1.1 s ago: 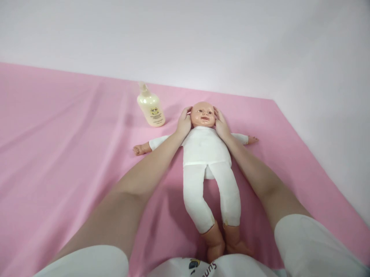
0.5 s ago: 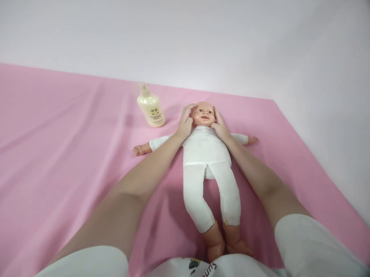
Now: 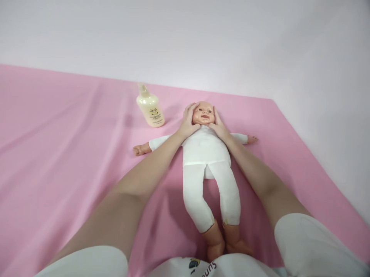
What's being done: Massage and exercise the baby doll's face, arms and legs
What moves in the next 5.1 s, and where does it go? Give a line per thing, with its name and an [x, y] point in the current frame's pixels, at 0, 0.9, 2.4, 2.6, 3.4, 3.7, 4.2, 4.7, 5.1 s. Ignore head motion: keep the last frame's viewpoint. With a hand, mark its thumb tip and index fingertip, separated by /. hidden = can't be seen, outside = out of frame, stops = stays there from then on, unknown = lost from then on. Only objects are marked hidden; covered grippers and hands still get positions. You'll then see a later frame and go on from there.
right hand: [203, 124]/[213, 104] [200, 121]/[213, 105] [206, 116]/[211, 104] [208, 114]/[211, 104] [200, 123]/[213, 105] [201, 126]/[213, 105] [207, 123]/[212, 105] [206, 125]/[212, 105] [206, 126]/[212, 105]

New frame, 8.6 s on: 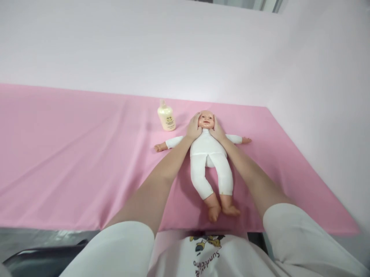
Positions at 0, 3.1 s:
left hand: [200, 127]/[200, 114] outside

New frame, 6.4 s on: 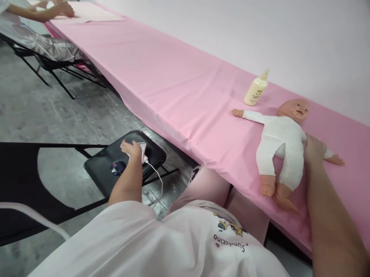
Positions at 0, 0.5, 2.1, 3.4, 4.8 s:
right hand: [304, 141]/[302, 140] [304, 141]/[300, 138] [265, 152]/[271, 140] [285, 134]/[289, 128] [310, 143]/[327, 147]

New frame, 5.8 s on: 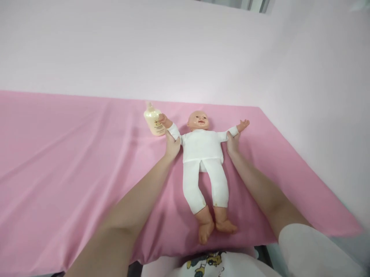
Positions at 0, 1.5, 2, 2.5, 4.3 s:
left hand: [179, 136]/[171, 125] [183, 138]/[181, 128] [174, 129]/[157, 120] [184, 137]/[181, 124] unknown
right hand: [228, 131]/[241, 122] [223, 133]/[225, 126] [227, 130]/[241, 120] [220, 135]/[225, 124] [230, 131]/[239, 123]

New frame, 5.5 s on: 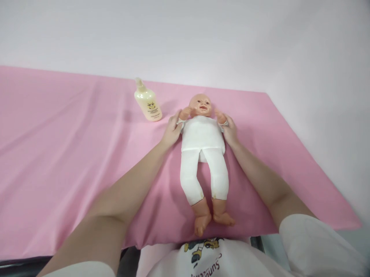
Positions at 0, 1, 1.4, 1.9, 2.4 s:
left hand: [183, 122]/[182, 110] [183, 123]/[180, 110] [182, 120]/[163, 106] [174, 116]/[152, 106] [178, 119]/[171, 106]
right hand: [220, 123]/[218, 114] [219, 124]/[220, 114] [227, 119]/[238, 110] [227, 119]/[245, 111] [220, 121]/[221, 112]

